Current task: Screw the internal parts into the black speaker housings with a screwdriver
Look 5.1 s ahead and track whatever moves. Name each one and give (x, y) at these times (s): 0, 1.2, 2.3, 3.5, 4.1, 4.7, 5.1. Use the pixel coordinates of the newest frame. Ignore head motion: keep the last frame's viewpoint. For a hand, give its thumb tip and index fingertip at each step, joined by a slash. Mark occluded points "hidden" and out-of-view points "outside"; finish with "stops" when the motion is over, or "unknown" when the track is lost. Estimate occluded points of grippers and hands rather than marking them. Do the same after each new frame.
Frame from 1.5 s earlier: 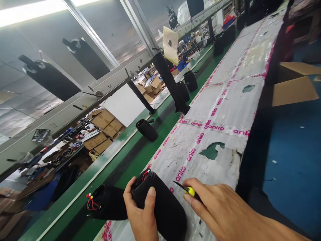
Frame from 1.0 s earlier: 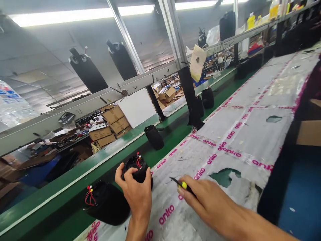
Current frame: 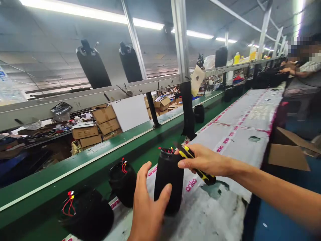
yellow and black screwdriver: (193, 163) (192, 187) (193, 191) (195, 191) stops
black speaker housing with wires: (170, 181) (177, 212) (180, 211) (182, 213) (181, 215) (181, 215) (184, 214)
left hand: (165, 182)/(151, 164) (184, 195)/(171, 175) (187, 198)/(173, 176) (192, 199)/(177, 177) (191, 201)/(176, 177) (192, 201)/(176, 177) (195, 201)/(177, 177)
right hand: (178, 165)/(183, 163) (211, 193)/(199, 196) (192, 193)/(196, 194) (194, 194)/(197, 194) (196, 196)/(200, 197) (205, 194)/(202, 198) (213, 197)/(205, 199)

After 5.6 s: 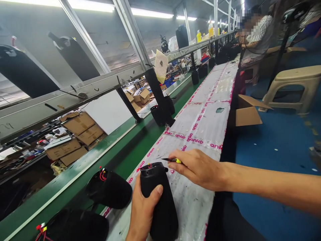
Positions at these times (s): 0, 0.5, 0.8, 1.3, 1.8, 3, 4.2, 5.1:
yellow and black screwdriver: (178, 161) (171, 168) (174, 164) (165, 176) (169, 178) (170, 177) (169, 174) (169, 173)
left hand: (160, 182)/(149, 169) (164, 183)/(140, 167) (157, 185)/(154, 169) (162, 185)/(151, 170) (164, 185)/(152, 169) (167, 181)/(149, 168) (167, 180)/(152, 168) (155, 176)/(140, 170)
right hand: (171, 166)/(170, 164) (160, 181)/(164, 175) (166, 176)/(169, 172) (166, 178)/(167, 178) (173, 175)/(172, 178) (180, 172)/(175, 174) (179, 170)/(174, 174) (169, 174)/(171, 171)

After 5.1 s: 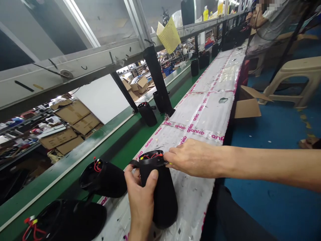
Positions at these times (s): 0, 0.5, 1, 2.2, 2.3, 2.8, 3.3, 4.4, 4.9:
yellow and black screwdriver: (168, 163) (164, 167) (168, 163) (165, 170) (165, 170) (166, 170) (164, 171) (160, 173) (169, 169)
black speaker housing with wires: (158, 189) (156, 191) (156, 196) (154, 189) (154, 189) (155, 190) (155, 189) (155, 189) (151, 189)
left hand: (153, 167)/(137, 160) (158, 174)/(142, 155) (147, 175)/(140, 159) (153, 168)/(138, 159) (154, 168)/(138, 160) (154, 169)/(136, 160) (153, 168)/(137, 159) (153, 171)/(133, 162) (143, 167)/(130, 157)
right hand: (168, 164)/(170, 161) (173, 161)/(171, 165) (164, 166)/(168, 163) (163, 173)/(169, 174) (163, 172)/(169, 174) (164, 174)/(170, 174) (164, 174)/(167, 175) (167, 175)/(167, 176) (164, 173)/(169, 173)

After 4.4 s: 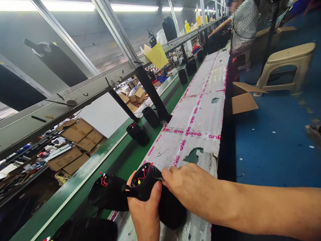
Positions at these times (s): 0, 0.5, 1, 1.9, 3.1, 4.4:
yellow and black screwdriver: (164, 179) (171, 175) (162, 177) (163, 169) (163, 176) (167, 173)
black speaker housing with wires: (160, 196) (157, 197) (158, 197) (160, 197) (157, 207) (157, 208)
left hand: (156, 178)/(138, 172) (146, 176)/(135, 168) (150, 178)/(138, 167) (157, 183)/(145, 164) (162, 179)/(144, 166) (161, 179)/(144, 167)
right hand: (170, 181)/(170, 182) (167, 179)/(172, 179) (167, 175)/(167, 176) (168, 167)/(169, 167) (168, 171)/(169, 173) (168, 173)/(170, 172)

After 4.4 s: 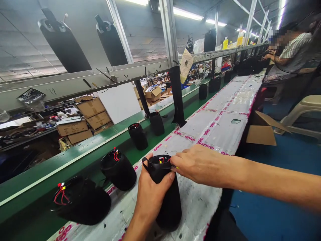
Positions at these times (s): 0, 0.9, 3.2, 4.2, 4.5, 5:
yellow and black screwdriver: (177, 167) (176, 167) (163, 145) (175, 177) stops
black speaker housing with wires: (165, 192) (167, 188) (34, 230) stops
black speaker housing with wires: (137, 136) (137, 136) (145, 176) (158, 199) (159, 199) (161, 198)
right hand: (177, 167)/(180, 167) (179, 169)/(179, 168) (157, 157)/(156, 154) (181, 178)/(178, 182) (187, 177)/(180, 183) (189, 179)/(181, 182)

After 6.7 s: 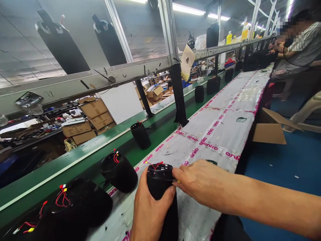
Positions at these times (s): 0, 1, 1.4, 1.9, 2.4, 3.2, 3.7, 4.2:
yellow and black screwdriver: (177, 180) (185, 186) (180, 184) (178, 186) (173, 183) (175, 183) (173, 184) (178, 185)
left hand: (171, 183)/(154, 165) (169, 194)/(163, 170) (170, 188)/(155, 167) (170, 189)/(152, 166) (171, 186)/(153, 167) (170, 186)/(146, 166) (169, 186)/(147, 166) (166, 190)/(153, 167)
right hand: (180, 182)/(180, 182) (181, 187)/(179, 185) (175, 186)/(179, 185) (177, 187)/(180, 187) (179, 184)/(179, 184) (172, 186)/(176, 186) (175, 186)/(176, 186) (175, 186)/(178, 187)

